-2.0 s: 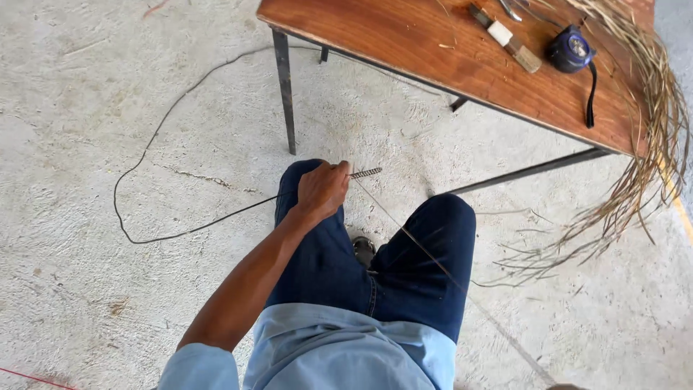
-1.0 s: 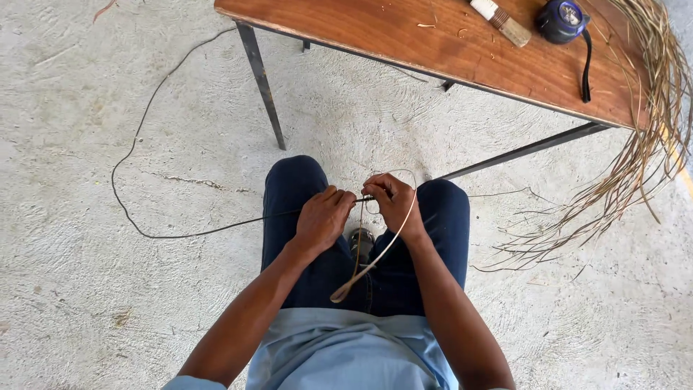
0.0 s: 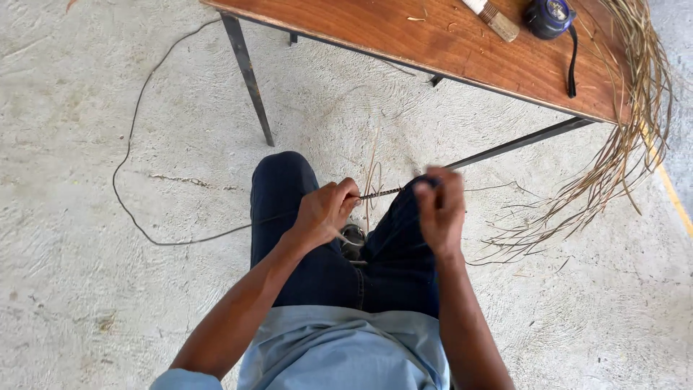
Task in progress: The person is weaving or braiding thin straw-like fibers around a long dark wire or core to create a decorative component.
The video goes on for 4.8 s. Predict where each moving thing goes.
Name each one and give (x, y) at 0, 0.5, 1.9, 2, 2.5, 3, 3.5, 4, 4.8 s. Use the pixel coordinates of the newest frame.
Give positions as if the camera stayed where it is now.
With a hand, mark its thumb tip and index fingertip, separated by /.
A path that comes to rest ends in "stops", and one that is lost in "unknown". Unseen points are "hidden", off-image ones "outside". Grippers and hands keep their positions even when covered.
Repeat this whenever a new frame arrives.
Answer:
long dark wire with woven end: (366, 196) (372, 210) (367, 189) (373, 203) (391, 192) (383, 189) (383, 188) (371, 187) (384, 206)
thin straw fiber strand: (346, 236) (379, 186) (394, 211) (425, 233) (381, 290) (388, 249) (388, 151) (381, 302) (401, 290)
small blue-handled knife: hidden hidden hidden (458, 267) (397, 246) (397, 239) (465, 279) (564, 338) hidden
left hand: (361, 202)/(355, 198) (367, 212)/(365, 209) (361, 197)/(370, 194) (361, 194)/(371, 191) (380, 192)/(379, 189) (374, 193)/(370, 190) (373, 191)/(367, 193) (360, 192)/(356, 190) (373, 215)/(371, 208)
right hand: (415, 185)/(421, 170) (383, 199)/(382, 192) (426, 226)/(420, 222) (466, 241)/(460, 237) (412, 191)/(404, 192) (404, 196)/(396, 192) (388, 202)/(387, 200) (510, 283)/(498, 271) (389, 192)/(386, 192)

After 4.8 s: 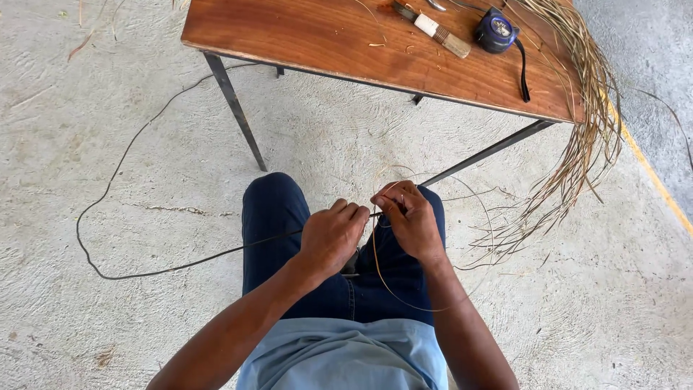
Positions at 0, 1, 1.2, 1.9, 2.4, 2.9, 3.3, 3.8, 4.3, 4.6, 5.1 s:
long dark wire with woven end: (375, 214) (371, 209) (370, 206) (387, 217) (380, 214) (377, 196) (347, 197) (366, 195) (371, 206) (371, 214) (369, 197)
thin straw fiber strand: (395, 297) (376, 181) (397, 208) (406, 199) (386, 186) (373, 175) (421, 234) (366, 158) (388, 196) (382, 189) (348, 155)
left hand: (364, 224)/(362, 218) (359, 216)/(360, 207) (359, 214)/(360, 205) (372, 221)/(373, 216) (371, 215)/(381, 208) (367, 198)/(377, 193) (340, 195)/(345, 188) (357, 196)/(358, 197) (363, 206)/(362, 201) (368, 215)/(372, 204) (361, 200)/(370, 184)
right hand: (378, 201)/(375, 201) (439, 190)/(445, 175) (393, 209)/(393, 200) (390, 216)/(394, 212) (381, 195)/(380, 196) (373, 209)/(373, 201) (487, 254)/(485, 248) (368, 219)/(369, 207) (382, 200)/(376, 197) (376, 191)/(371, 191) (369, 204)/(372, 197)

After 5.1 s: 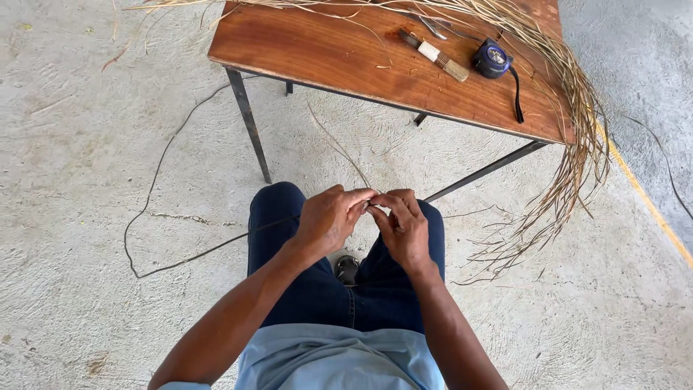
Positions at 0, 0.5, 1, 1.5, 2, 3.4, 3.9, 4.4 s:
long dark wire with woven end: (370, 203) (334, 187) (365, 226) (367, 217) (370, 216) (375, 227) (373, 205) (362, 187)
thin straw fiber strand: (352, 163) (402, 279) (351, 307) (349, 307) (373, 313) (380, 215) (368, 182) (410, 218)
left hand: (363, 205)/(372, 191) (326, 188)/(336, 175) (356, 226)/(366, 195) (360, 223)/(357, 214) (365, 222)/(361, 215) (368, 226)/(367, 222) (365, 207)/(374, 194) (355, 191)/(363, 182)
right hand: (371, 210)/(374, 202) (382, 211)/(376, 198) (376, 197)/(371, 195) (376, 207)/(373, 203) (376, 207)/(375, 205) (382, 217)/(380, 213) (392, 196)/(390, 187) (439, 233)/(436, 231)

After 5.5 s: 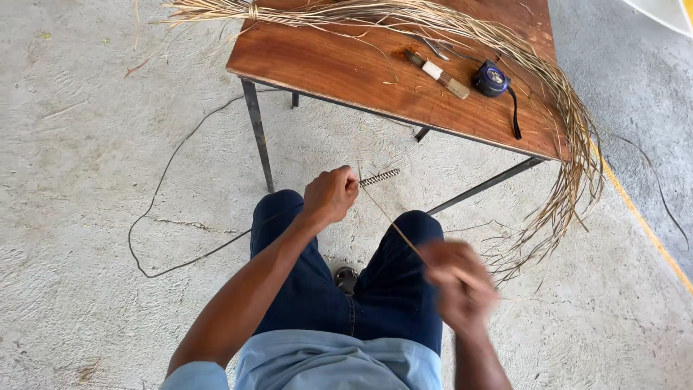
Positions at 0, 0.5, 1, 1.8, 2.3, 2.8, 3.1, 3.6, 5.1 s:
long dark wire with woven end: (366, 182) (370, 203) (376, 212) (373, 219) (374, 221) (372, 210) (379, 207) (379, 208) (371, 210)
thin straw fiber strand: (403, 235) (409, 331) (407, 317) (416, 319) (417, 305) (428, 318) (404, 284) (393, 268) (408, 291)
small blue-handled knife: hidden (410, 263) hidden hidden hidden (424, 267) (389, 244) hidden (384, 254)
left hand: (357, 186)/(353, 189) (364, 204)/(363, 202) (370, 218)/(367, 216) (368, 226)/(364, 222) (368, 227)/(365, 221) (366, 215)/(367, 209) (372, 215)/(372, 207) (372, 216)/(372, 208) (361, 216)/(363, 210)
right hand: (448, 276)/(437, 277) (414, 213)/(406, 199) (386, 202)/(384, 199) (379, 211)/(379, 211) (378, 211)/(377, 211) (413, 255)/(426, 241) (385, 251)/(393, 228) (380, 241)/(385, 222) (386, 255)/(386, 241)

